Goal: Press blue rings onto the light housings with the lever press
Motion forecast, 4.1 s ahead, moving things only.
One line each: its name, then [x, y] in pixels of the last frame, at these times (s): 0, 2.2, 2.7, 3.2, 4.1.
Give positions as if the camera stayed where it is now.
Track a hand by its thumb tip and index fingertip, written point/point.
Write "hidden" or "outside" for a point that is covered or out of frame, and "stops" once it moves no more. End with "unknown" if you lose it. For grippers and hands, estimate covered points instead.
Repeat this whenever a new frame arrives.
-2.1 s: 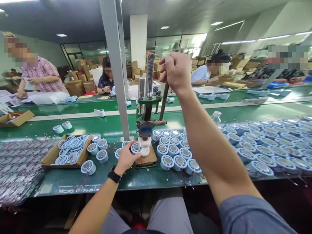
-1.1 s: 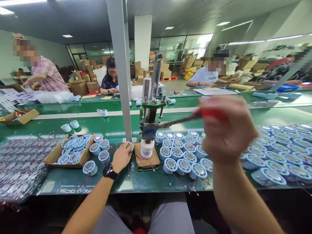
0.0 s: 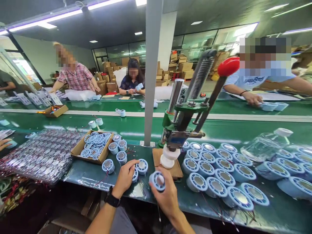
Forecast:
light blue housing: [122, 157] [122, 157] [120, 156] [155, 190] [149, 186]
blue plastic ring: hidden hidden hidden [136, 178] [149, 183]
left hand: [134, 164]/[140, 161] [92, 143]/[91, 143] [91, 141]/[91, 141] [133, 175]/[136, 168] [147, 190]/[150, 168]
right hand: [154, 176]/[159, 165] [288, 191]/[303, 190] [123, 165]/[117, 159] [158, 195]/[152, 185] [151, 189]/[152, 172]

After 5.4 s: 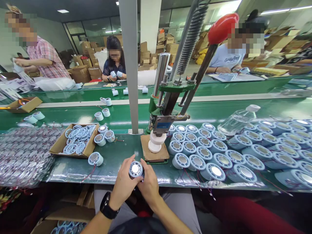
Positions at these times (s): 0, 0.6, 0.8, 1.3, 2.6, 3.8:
press lever with red knob: [201, 72] [201, 72] [201, 72] [201, 72] [193, 85] hidden
light blue housing: [136, 171] [136, 171] [136, 171] [138, 171] [153, 142] [145, 151]
blue plastic ring: [136, 169] [136, 169] [136, 169] [138, 169] [152, 139] [146, 149]
left hand: [136, 176]/[136, 156] [137, 177]/[135, 159] [136, 175]/[133, 161] [138, 174]/[135, 161] [159, 148]/[156, 135] [146, 156]/[141, 140]
right hand: [143, 176]/[140, 160] [139, 172]/[140, 160] [139, 172]/[140, 160] [143, 172]/[143, 158] [208, 17]/[195, 30] unknown

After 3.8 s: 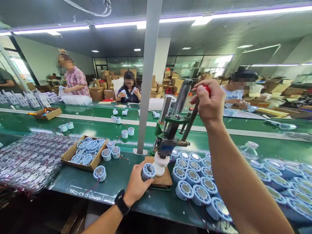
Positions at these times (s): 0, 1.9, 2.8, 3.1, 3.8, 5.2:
press lever with red knob: hidden [196, 115] [196, 115] [196, 115] [196, 115] [184, 119]
light blue housing: [148, 172] [140, 159] stops
light blue housing: [131, 131] [129, 170] [163, 199] [163, 200] [145, 194] [159, 164]
blue plastic ring: [149, 170] [140, 157] stops
blue plastic ring: hidden hidden [136, 185] [137, 183] [146, 191] hidden
left hand: [150, 177]/[146, 159] [88, 159]/[91, 156] [136, 193]/[137, 177] [137, 190]/[138, 172] [145, 197]/[143, 175] [165, 166]/[158, 159]

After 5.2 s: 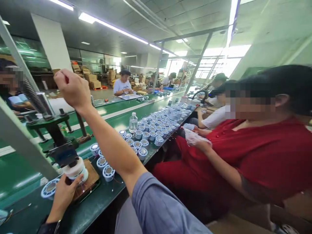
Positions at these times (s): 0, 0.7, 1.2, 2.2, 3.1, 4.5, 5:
press lever with red knob: [79, 118] [91, 143] [77, 116] [79, 111] [79, 111] [79, 117] [79, 120]
light blue housing: [79, 175] [77, 175] [69, 202] [46, 206] stops
light blue housing: outside outside outside outside [75, 223] hidden [81, 174]
blue plastic ring: hidden hidden [70, 198] [46, 205] stops
left hand: [81, 174]/[75, 173] [83, 175]/[71, 166] [73, 208]/[66, 192] outside outside unknown
right hand: [57, 74]/[55, 79] [94, 158]/[80, 161] [64, 94]/[57, 83] outside outside/[64, 232] [62, 70]/[57, 72] [60, 71]/[54, 76]

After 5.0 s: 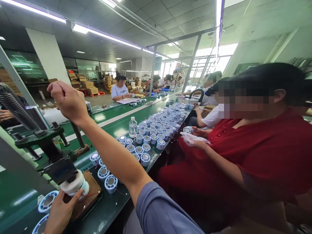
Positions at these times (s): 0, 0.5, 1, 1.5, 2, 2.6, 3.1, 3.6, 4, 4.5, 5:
press lever with red knob: [77, 130] [101, 175] [79, 125] [73, 121] stops
light blue housing: [41, 227] [41, 227] [41, 227] outside [55, 215] [51, 218] stops
light blue housing: [80, 189] [79, 189] [78, 211] outside [23, 233] [27, 229] stops
light blue housing: outside outside outside outside outside outside outside outside outside outside [64, 225]
blue plastic ring: [41, 226] [41, 226] [41, 226] outside [56, 213] [50, 216] stops
blue plastic ring: hidden hidden [78, 208] outside [22, 232] [26, 226] stops
blue plastic ring: hidden hidden hidden hidden hidden outside outside outside outside outside [63, 223]
left hand: [82, 186]/[75, 187] [86, 187]/[74, 178] [83, 216]/[71, 200] outside unknown
right hand: [54, 81]/[47, 87] [116, 211]/[108, 221] [54, 96]/[46, 89] outside outside outside outside outside outside unknown

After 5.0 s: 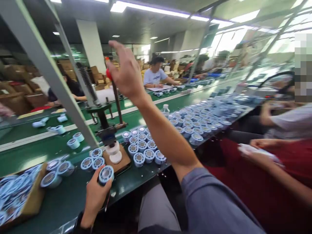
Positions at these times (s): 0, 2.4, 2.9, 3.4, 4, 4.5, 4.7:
light blue housing: [106, 175] [76, 184] stops
light blue housing: [73, 144] hidden hidden hidden [111, 194] [108, 191] [107, 196]
light blue housing: [78, 137] hidden hidden hidden [101, 185] [94, 180] [94, 180]
blue plastic ring: [106, 174] [75, 182] stops
blue plastic ring: hidden hidden hidden [57, 210] [59, 210] [59, 212] [95, 196]
left hand: [107, 178]/[103, 168] outside/[2, 211] [13, 196]/[9, 198] [50, 211]/[56, 202] [60, 219]/[60, 199] [64, 215]/[54, 203] [93, 207]/[83, 191]

